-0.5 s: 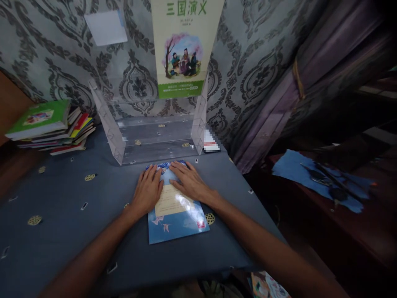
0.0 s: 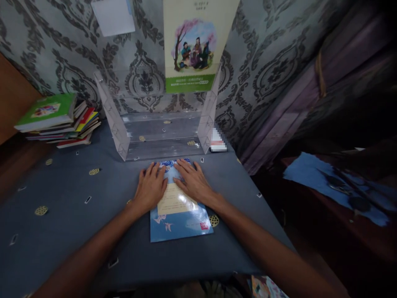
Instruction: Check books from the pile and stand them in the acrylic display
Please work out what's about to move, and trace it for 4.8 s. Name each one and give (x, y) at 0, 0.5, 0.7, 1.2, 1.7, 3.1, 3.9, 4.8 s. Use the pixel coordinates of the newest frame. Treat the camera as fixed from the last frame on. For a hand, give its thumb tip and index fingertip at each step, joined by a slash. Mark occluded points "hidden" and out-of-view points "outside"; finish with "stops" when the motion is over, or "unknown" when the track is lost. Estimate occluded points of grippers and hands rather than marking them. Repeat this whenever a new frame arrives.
left hand: (165, 178)/(166, 168) (166, 173)/(171, 164) (168, 174)/(174, 167) (172, 171)/(175, 164) (178, 168)/(182, 161) (184, 169)/(191, 163) (183, 171)/(193, 167) (184, 176)/(195, 176)
right hand: (174, 178)/(172, 165) (174, 178)/(172, 165) (174, 179)/(173, 165) (182, 170)/(178, 163) (192, 164)/(183, 160) (196, 175)/(184, 169) (203, 183)/(186, 176) (206, 190)/(189, 183)

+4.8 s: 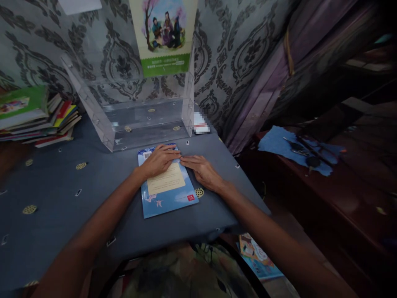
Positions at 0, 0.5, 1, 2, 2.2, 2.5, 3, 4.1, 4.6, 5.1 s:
left hand: (171, 159)/(181, 158) (171, 158)/(182, 155) (171, 155)/(180, 152) (170, 163)/(182, 158) (171, 165)/(183, 160) (172, 171)/(183, 168) (174, 184)/(187, 180) (170, 202)/(190, 202) (163, 210)/(179, 206) (172, 222)/(177, 205)
right hand: (192, 168)/(176, 164) (190, 169)/(176, 162) (190, 165)/(173, 159) (192, 174)/(176, 167) (195, 179)/(178, 173) (197, 185)/(180, 179) (204, 198)/(183, 191) (206, 209)/(188, 203) (206, 208)/(187, 202) (190, 215)/(176, 204)

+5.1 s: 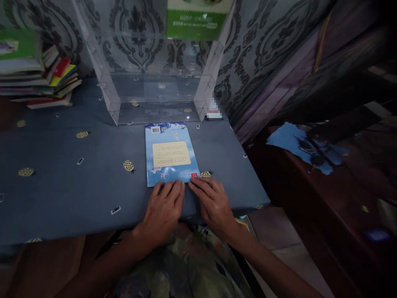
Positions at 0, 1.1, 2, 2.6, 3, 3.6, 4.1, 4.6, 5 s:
left hand: (178, 199)/(184, 185) (147, 203)/(158, 195) (144, 168)/(154, 167) (144, 131)/(150, 129) (140, 133)/(150, 128) (138, 133)/(150, 126) (139, 132)/(150, 126) (141, 131)/(151, 126) (143, 129)/(154, 125)
right hand: (198, 194)/(184, 183) (162, 185)/(156, 192) (162, 172)/(151, 173) (157, 169)/(147, 167) (149, 144)/(142, 144) (152, 136)/(147, 129) (184, 133)/(178, 128) stops

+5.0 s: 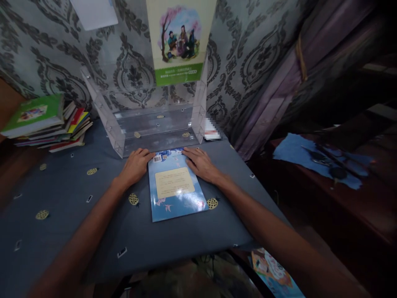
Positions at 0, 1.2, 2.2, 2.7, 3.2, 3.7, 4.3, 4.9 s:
blue fairy tale book: (175, 181) (179, 193) (192, 171) (188, 152) (176, 178) (184, 181) (180, 182) (181, 184)
left hand: (146, 160)/(156, 155) (145, 179)/(160, 171) (162, 169)/(166, 168) (162, 139)/(154, 146) (155, 182)/(154, 184) (149, 165)/(154, 164) (150, 163)/(157, 161) (152, 165)/(159, 161)
right hand: (187, 160)/(181, 153) (183, 162)/(178, 157) (191, 150)/(182, 155) (196, 154)/(179, 154) unknown

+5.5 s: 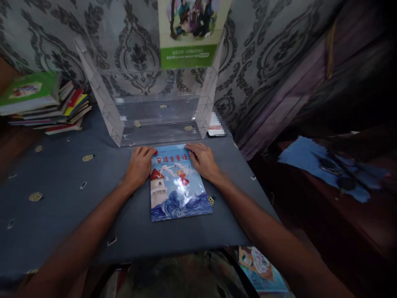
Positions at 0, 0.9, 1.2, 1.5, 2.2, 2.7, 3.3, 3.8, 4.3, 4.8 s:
blue fairy tale book: (177, 180) (178, 182) (178, 184) (178, 183) (176, 183) (162, 183) (163, 184) (165, 183) (165, 184) (159, 180)
left hand: (149, 157)/(159, 152) (158, 152)/(165, 153) (168, 152)/(177, 148) (170, 151)/(178, 147) (174, 153)/(181, 146) (176, 153)/(179, 150) (194, 168)/(186, 164) (195, 166)/(186, 166) (195, 168)/(188, 165) (189, 173)/(185, 171)
right hand: (190, 153)/(182, 148) (191, 153)/(182, 149) (191, 153)/(182, 149) (192, 152)/(183, 147) (196, 150)/(185, 143) (199, 142)/(191, 138) (204, 142)/(196, 138) (204, 142)/(196, 139) (203, 143)/(195, 140) (200, 150)/(192, 147)

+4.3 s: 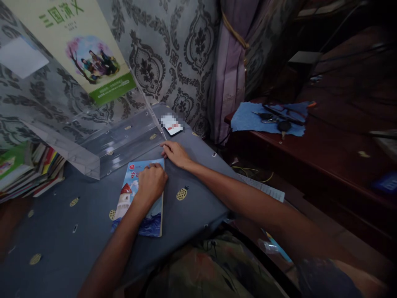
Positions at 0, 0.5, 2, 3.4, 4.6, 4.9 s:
blue fairy tale book: (141, 196) (134, 195) stops
left hand: (162, 171)/(158, 171) (159, 177)/(158, 176) (159, 172)/(159, 176) (159, 172)/(159, 176) (155, 184)/(156, 178) (150, 198)/(148, 185)
right hand: (163, 147)/(157, 147) (162, 153)/(156, 154) (164, 158)/(157, 158) (163, 158)/(156, 159) (161, 174)/(162, 174) (161, 176)/(158, 177)

